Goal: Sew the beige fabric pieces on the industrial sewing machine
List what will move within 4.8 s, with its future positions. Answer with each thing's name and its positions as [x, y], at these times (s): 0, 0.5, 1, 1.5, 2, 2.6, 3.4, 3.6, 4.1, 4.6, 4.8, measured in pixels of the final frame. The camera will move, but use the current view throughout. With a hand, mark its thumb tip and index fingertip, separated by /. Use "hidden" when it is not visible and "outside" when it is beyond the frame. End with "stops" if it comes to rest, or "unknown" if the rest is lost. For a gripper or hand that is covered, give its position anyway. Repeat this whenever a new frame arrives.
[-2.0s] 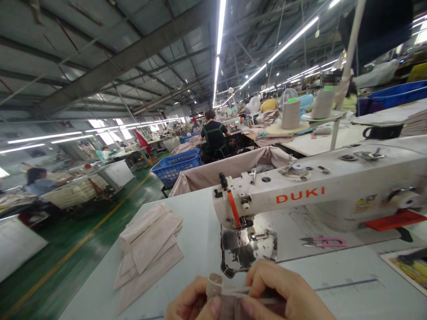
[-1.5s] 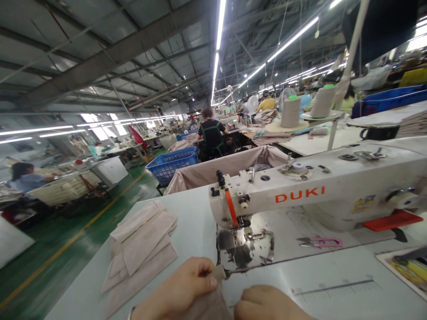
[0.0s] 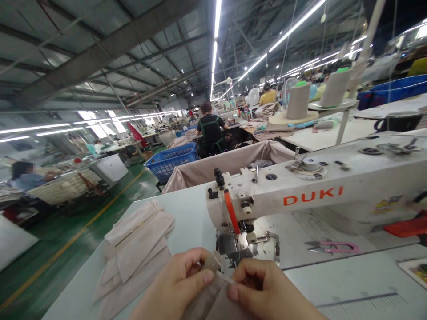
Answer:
beige zippered fabric piece: [215, 298] [208, 301] [218, 274] [210, 268] [209, 267] [211, 268] [210, 264] [210, 262] [208, 259] stops
left hand: [218, 274]/[215, 280] [224, 264]/[218, 268] [232, 237]/[235, 234] [224, 254]/[241, 249] [228, 251]/[244, 248] [228, 252]/[243, 248] [227, 274]/[243, 257] [231, 269]/[242, 256] [240, 269]/[246, 259] [242, 269]/[248, 270] [242, 266]/[248, 269]
right hand: [222, 296]/[234, 296] [239, 314]/[233, 307] [247, 278]/[241, 270] [241, 275]/[239, 271] stops

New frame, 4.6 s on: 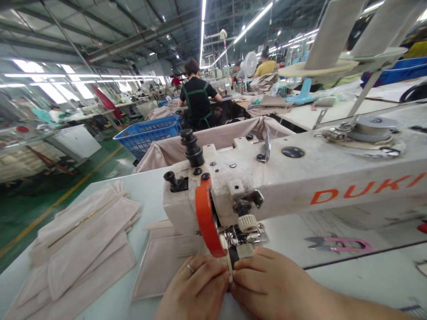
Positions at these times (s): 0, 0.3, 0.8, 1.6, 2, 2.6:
beige zippered fabric piece: [179, 262] [178, 262] [179, 262] [178, 262] [178, 261] [179, 251]
left hand: [226, 284]/[233, 278] [226, 280]/[233, 278] [228, 284]/[234, 279] [226, 282]/[236, 285] [227, 281]/[236, 288] [220, 270]/[231, 274]
right hand: [233, 286]/[233, 291] [234, 292]/[232, 293] [235, 290]/[234, 296] [246, 293]/[234, 291] [241, 294]/[240, 299] [236, 282]/[224, 271]

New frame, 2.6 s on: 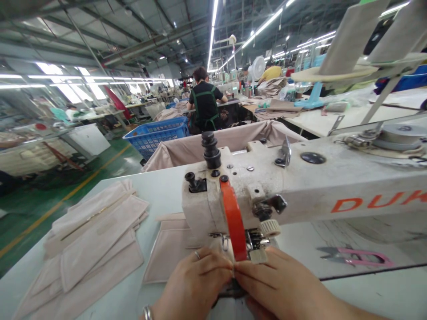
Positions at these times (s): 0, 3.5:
beige zippered fabric piece: [187, 252] [221, 299]
left hand: [228, 274]/[239, 279] [214, 261]/[224, 269]
right hand: [244, 288]/[232, 276] [239, 304]/[230, 283]

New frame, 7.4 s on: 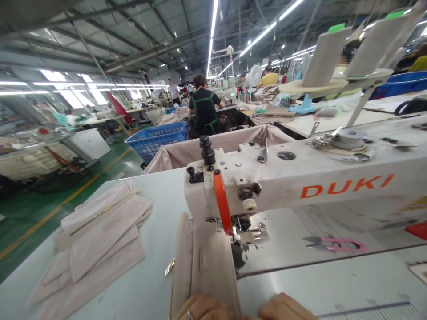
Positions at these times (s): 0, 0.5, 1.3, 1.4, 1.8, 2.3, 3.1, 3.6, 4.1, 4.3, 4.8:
beige zippered fabric piece: [207, 261] [205, 244] [202, 226] [202, 225] [200, 225] [185, 224] [195, 273] [194, 280] [194, 274] [192, 266] [188, 242]

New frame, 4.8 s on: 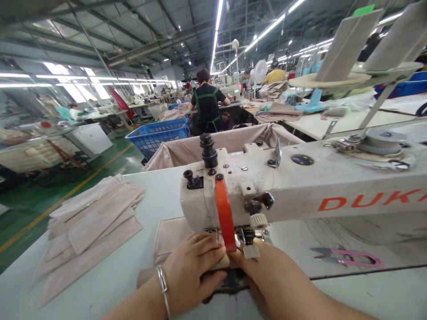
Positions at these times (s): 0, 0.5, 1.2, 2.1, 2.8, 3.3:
beige zippered fabric piece: [185, 249] [186, 237] [182, 249] [182, 238] stops
left hand: [228, 269]/[231, 253] [222, 263]/[228, 258] [226, 268]/[232, 266] [224, 239]/[224, 250] [221, 240]/[226, 248] [221, 241]/[227, 245]
right hand: [250, 271]/[237, 272] [257, 242]/[256, 252] [241, 267]/[238, 274] [244, 252]/[228, 253] stops

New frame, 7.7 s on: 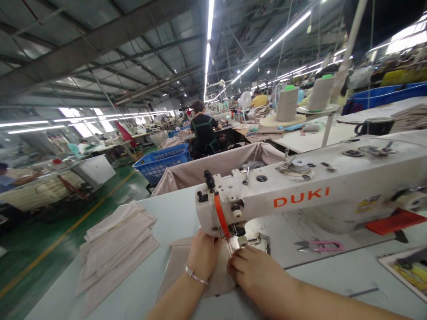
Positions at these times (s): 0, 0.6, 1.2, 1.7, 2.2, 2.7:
left hand: [222, 234]/[222, 231] [221, 260]/[233, 250] [221, 258]/[233, 250] [222, 259]/[233, 251] [220, 278]/[235, 272] [231, 281]/[244, 274]
right hand: [235, 276]/[232, 274] [235, 286]/[231, 278] [234, 281]/[234, 277] [234, 280]/[230, 277] [259, 249]/[256, 246] [242, 292]/[242, 295]

